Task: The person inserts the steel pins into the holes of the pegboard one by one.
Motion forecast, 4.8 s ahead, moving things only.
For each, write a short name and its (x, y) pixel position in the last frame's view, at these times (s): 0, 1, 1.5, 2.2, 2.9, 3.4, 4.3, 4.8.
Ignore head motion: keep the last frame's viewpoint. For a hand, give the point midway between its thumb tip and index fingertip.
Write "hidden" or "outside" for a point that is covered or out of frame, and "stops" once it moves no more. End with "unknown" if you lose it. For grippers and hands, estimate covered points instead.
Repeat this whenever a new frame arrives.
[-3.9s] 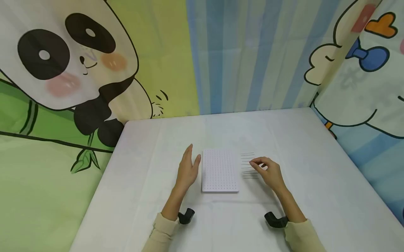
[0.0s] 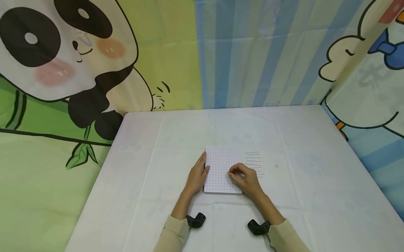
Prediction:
thin steel pin: (260, 176) (260, 176) (260, 176) (252, 175) (252, 176) (251, 172) (234, 167) (229, 170)
right hand: (229, 173) (229, 174) (249, 172) (251, 178) (251, 178) (250, 173) (235, 166) (230, 169)

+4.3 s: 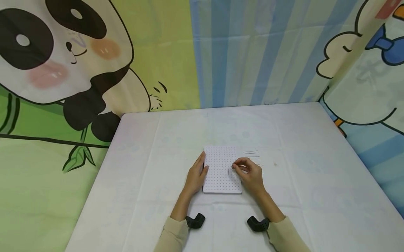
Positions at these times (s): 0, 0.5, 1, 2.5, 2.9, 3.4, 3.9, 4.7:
right hand: (234, 166) (229, 169) (227, 170) (245, 167) (254, 171) (252, 174) stops

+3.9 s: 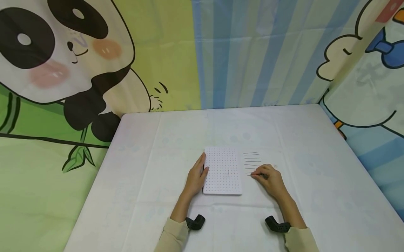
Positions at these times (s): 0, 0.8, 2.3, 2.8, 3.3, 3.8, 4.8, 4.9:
thin steel pin: (252, 175) (253, 176) (251, 166) (240, 165) (229, 167) stops
right hand: (252, 177) (252, 177) (250, 166) (240, 162) (230, 166) (228, 168) stops

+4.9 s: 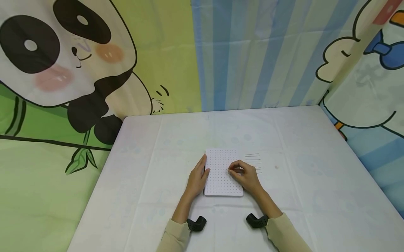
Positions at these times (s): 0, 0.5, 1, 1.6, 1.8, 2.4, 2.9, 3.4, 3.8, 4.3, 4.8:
thin steel pin: (259, 173) (259, 173) (259, 173) (259, 173) (259, 173) (259, 173) (252, 175) (251, 176) (252, 176) (251, 176) (250, 167)
right hand: (228, 171) (229, 170) (236, 166) (251, 169) (252, 171) (250, 173) (251, 174) (251, 175) (250, 175) (249, 173) (248, 163)

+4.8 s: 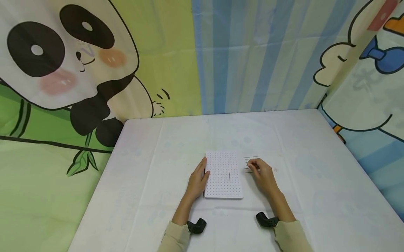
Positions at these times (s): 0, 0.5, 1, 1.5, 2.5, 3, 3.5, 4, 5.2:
thin steel pin: (248, 165) (241, 164) (230, 168) stops
right hand: (247, 165) (241, 161) (231, 167) (229, 168) (227, 170) (227, 170) (228, 171) (229, 171) (248, 167)

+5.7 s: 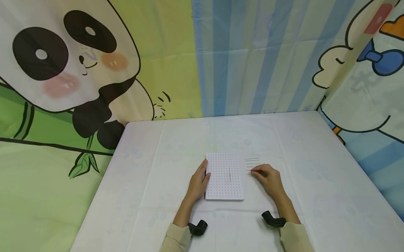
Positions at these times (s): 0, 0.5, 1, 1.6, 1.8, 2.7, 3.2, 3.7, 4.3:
thin steel pin: (252, 174) (251, 174) (251, 174) (252, 174) (253, 172) (252, 165) (242, 165) (232, 166) (230, 168)
right hand: (251, 172) (250, 174) (250, 175) (250, 175) (251, 173) (252, 162) (244, 161) (231, 165) (229, 169)

